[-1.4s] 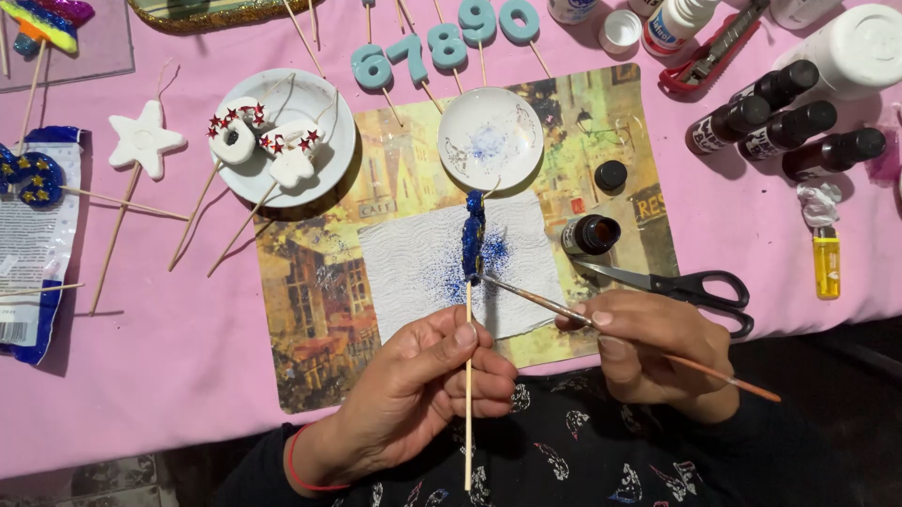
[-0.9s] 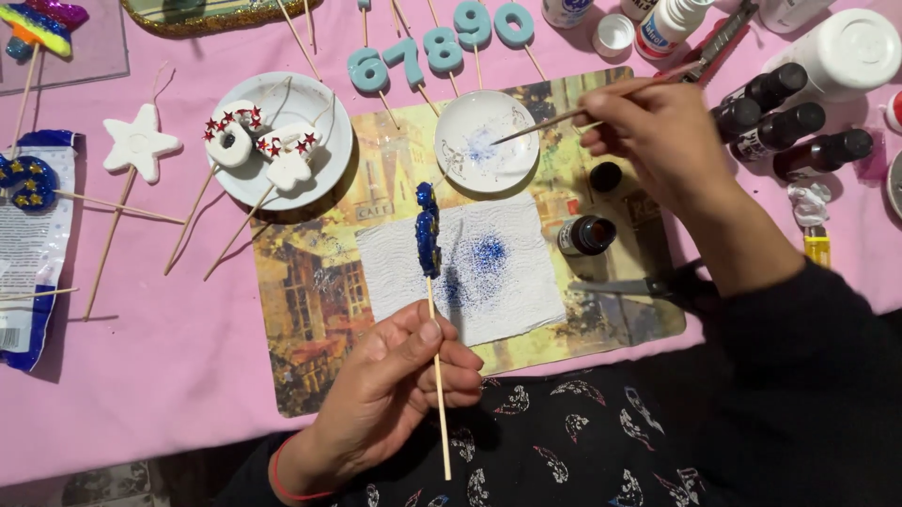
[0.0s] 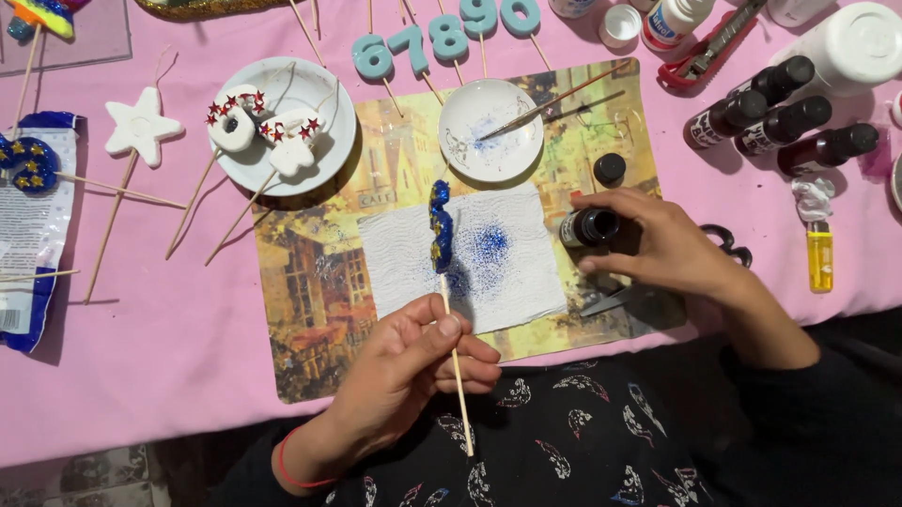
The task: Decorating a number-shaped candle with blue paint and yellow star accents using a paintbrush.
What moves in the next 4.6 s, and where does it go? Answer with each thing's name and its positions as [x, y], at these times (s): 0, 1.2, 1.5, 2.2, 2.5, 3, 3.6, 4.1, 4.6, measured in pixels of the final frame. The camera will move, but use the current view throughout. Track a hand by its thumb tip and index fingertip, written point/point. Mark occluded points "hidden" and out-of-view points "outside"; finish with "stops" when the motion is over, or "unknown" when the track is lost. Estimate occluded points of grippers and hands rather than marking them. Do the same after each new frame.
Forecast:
blue number 5 candle with gold stars: [441, 230] [476, 237] [476, 236] [479, 237] [479, 237] [464, 235] [476, 222] [476, 233] [463, 238]
open dark bottle of blue glitter: [588, 228] [525, 259] [526, 258] [529, 265] [530, 259] [596, 230] [625, 249] [607, 224] [611, 210]
black-handled scissors: [705, 251] [705, 251] [705, 251] [705, 251] [705, 251] [705, 251] [705, 251] [705, 251] [672, 278]
left hand: [452, 324]/[459, 334] [474, 320]/[485, 333] [476, 320]/[484, 331] [476, 321]/[484, 335] [477, 319]/[485, 333] [470, 326]/[472, 333] [435, 294]/[424, 298] [428, 306]/[424, 309] [416, 314]/[419, 317]
right hand: [586, 274]/[572, 203] [532, 277]/[498, 250] [529, 280]/[499, 249] [533, 282]/[502, 255] [530, 284]/[506, 249] [600, 270]/[596, 194] [615, 290]/[624, 227] [593, 260]/[618, 195] [689, 318]/[670, 267]

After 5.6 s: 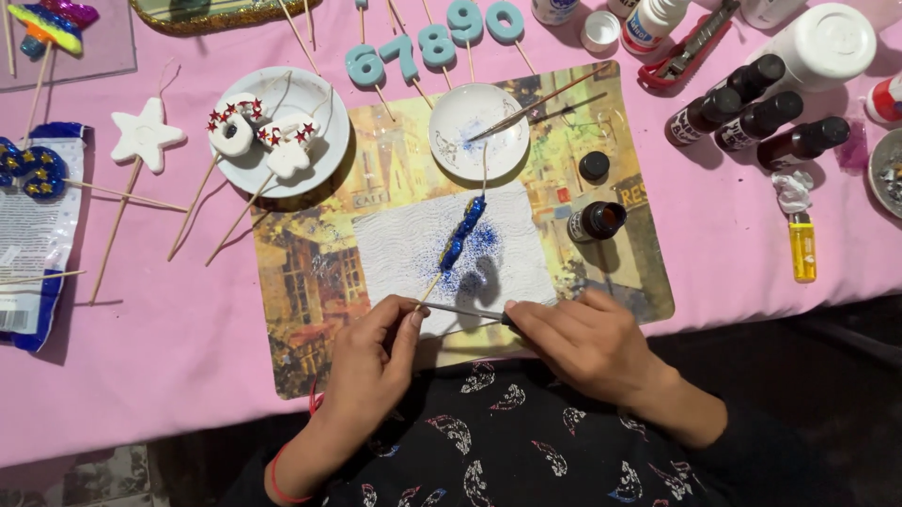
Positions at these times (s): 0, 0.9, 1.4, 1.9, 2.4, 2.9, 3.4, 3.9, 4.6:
blue number 5 candle with gold stars: [462, 234] [425, 220] [352, 183] [176, 141] [83, 92] [16, 143] outside stops
black-handled scissors: [500, 317] [653, 285] [664, 259] [685, 239] stops
left hand: [417, 321]/[425, 316] [399, 311]/[416, 314] [368, 281]/[380, 276] [302, 237]/[303, 231] [219, 213]/[212, 194] [95, 231]/[93, 277] [91, 216]/[99, 263] [67, 215]/[78, 242] [81, 197]/[71, 228]
right hand: [522, 327]/[511, 304] [666, 307]/[660, 285] [665, 277]/[663, 249] [523, 322]/[515, 302] [311, 251]/[304, 241] [127, 194]/[137, 195] [113, 204]/[126, 206] [119, 198]/[133, 203] [123, 218]/[134, 217]

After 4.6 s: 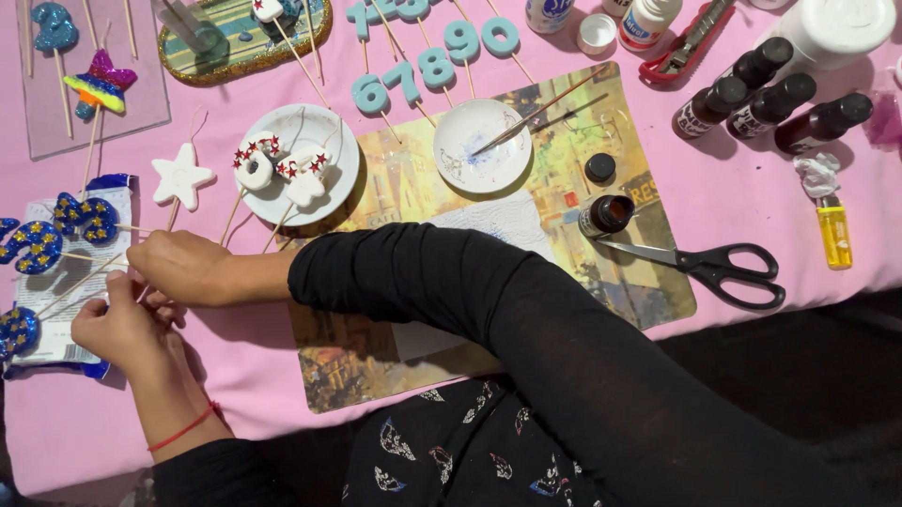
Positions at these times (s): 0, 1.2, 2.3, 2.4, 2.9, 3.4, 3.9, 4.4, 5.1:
blue number 5 candle with gold stars: [30, 246] [8, 227] [39, 282] [45, 279] [44, 292] stops
blue number 9 candle with gold stars: [17, 331] [17, 331] outside outside [144, 177] [444, 169] [511, 221] [499, 232] [466, 223]
left hand: [115, 271]/[107, 300] [126, 310]/[78, 267] [35, 447]/[9, 418] [69, 443]/[65, 404] [317, 341]/[302, 329] [453, 334]/[450, 316] [479, 363]/[481, 343] [475, 355]/[461, 325] [458, 341]/[457, 326]
right hand: [149, 288]/[159, 285] [147, 253]/[152, 254] [128, 291]/[151, 295] [137, 290]/[140, 288] [310, 298]/[321, 285] [503, 326]/[485, 319] [480, 329]/[481, 333] [478, 330]/[473, 331] [526, 320]/[510, 308]

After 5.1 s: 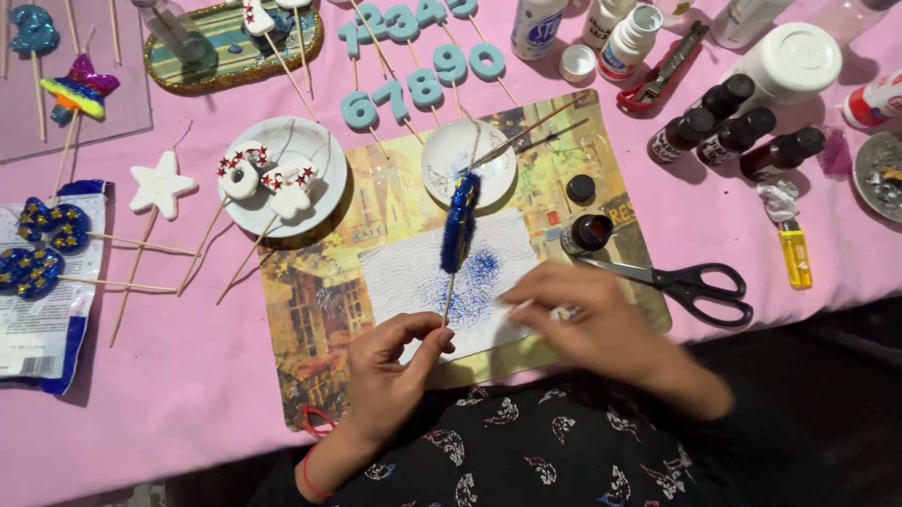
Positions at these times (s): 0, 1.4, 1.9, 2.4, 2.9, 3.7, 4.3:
blue number 9 candle with gold stars: [459, 223] [441, 218] [444, 236] [476, 255] [483, 261] [479, 260] [468, 266]
thin wooden paintbrush: [527, 131] [537, 125] [635, 83] [690, 195] [662, 197] [708, 203] [704, 225]
left hand: [449, 339]/[447, 324] [443, 357]/[443, 345] [439, 361]/[441, 348] [454, 375]/[456, 364] [459, 378]/[461, 367] [458, 376]/[460, 364] [453, 370]/[455, 359]
right hand: [517, 317]/[500, 306] [549, 112]/[545, 115] [653, 61]/[649, 69] [689, 221]/[682, 202] [647, 220]/[646, 204] [725, 209]/[713, 198] [701, 229]/[688, 220]

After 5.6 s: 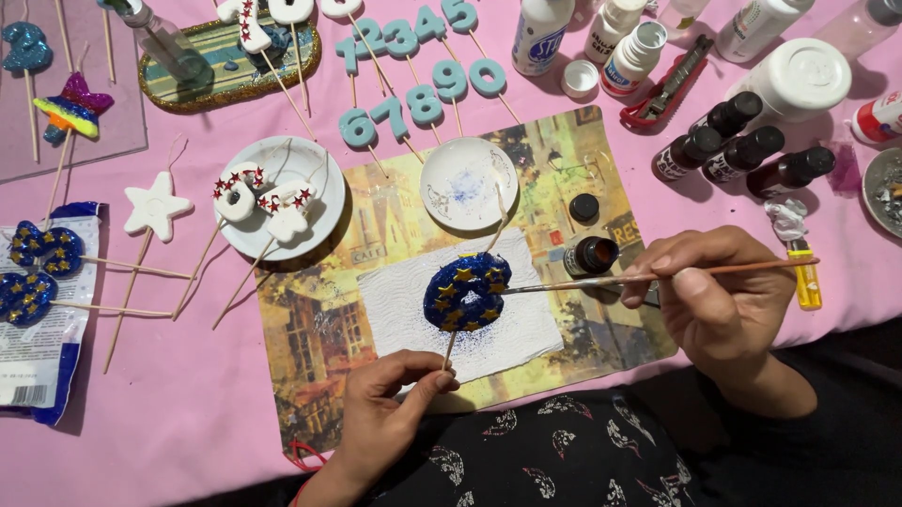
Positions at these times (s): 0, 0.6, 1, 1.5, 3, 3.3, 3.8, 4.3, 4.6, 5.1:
blue number 9 candle with gold stars: [467, 292] [453, 282] [452, 285] [450, 283] [435, 261] [448, 267] [462, 293] [476, 294] stops
thin wooden paintbrush: [660, 276] [624, 314] [624, 312] [629, 313] [512, 163] stops
open dark bottle of blue glitter: [589, 256] [589, 256] [589, 256] [589, 256] [589, 256] [580, 256] [591, 295] [556, 294] [542, 293] [539, 289]
left hand: [446, 379]/[451, 369] [448, 385]/[451, 376] [449, 387]/[451, 379] [447, 385]/[449, 374] [434, 376]/[438, 363] [441, 379]/[442, 366] [440, 390]/[444, 378] [447, 400]/[451, 388] stops
right hand: [679, 278]/[671, 264] [640, 330]/[651, 312] [646, 340]/[653, 316] [650, 330]/[658, 315] [609, 207]/[602, 174] [564, 301]/[587, 227] [574, 333]/[604, 256] [552, 329]/[547, 275] [542, 326]/[524, 277] [541, 321]/[521, 267]

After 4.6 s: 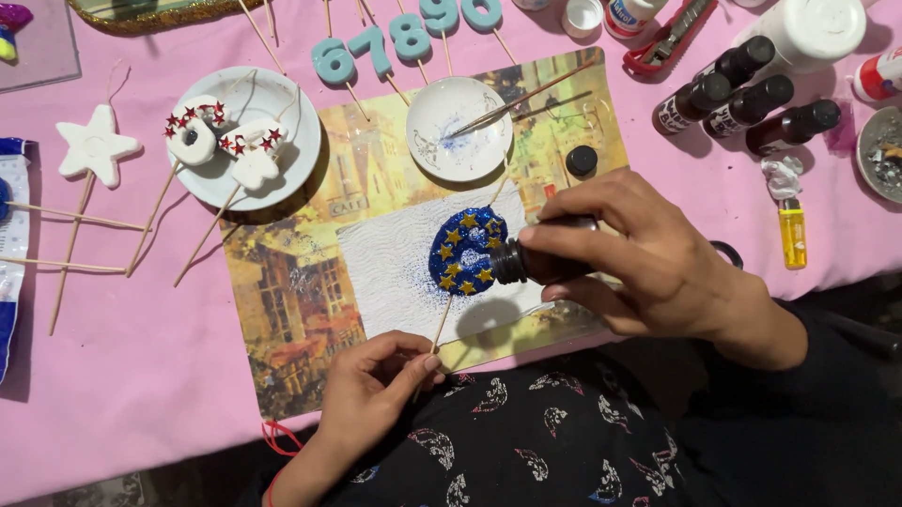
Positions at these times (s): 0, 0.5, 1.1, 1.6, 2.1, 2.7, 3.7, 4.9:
open dark bottle of blue glitter: [550, 253] [549, 249] [549, 249] [553, 250] [553, 251] [531, 258] [525, 258] [637, 238]
left hand: [435, 366]/[438, 353] [434, 366]/[437, 354] [435, 366]/[439, 355] [435, 366]/[438, 353] [436, 368]/[440, 355] [438, 370]/[443, 357] [440, 370]/[443, 357] [379, 339]/[380, 322]
right hand: [543, 290]/[527, 235] [543, 284]/[526, 224] [543, 283]/[527, 214] [545, 289]/[529, 233] [543, 290]/[531, 221] [522, 296]/[511, 234] [518, 294]/[509, 225] [662, 264]/[631, 217]

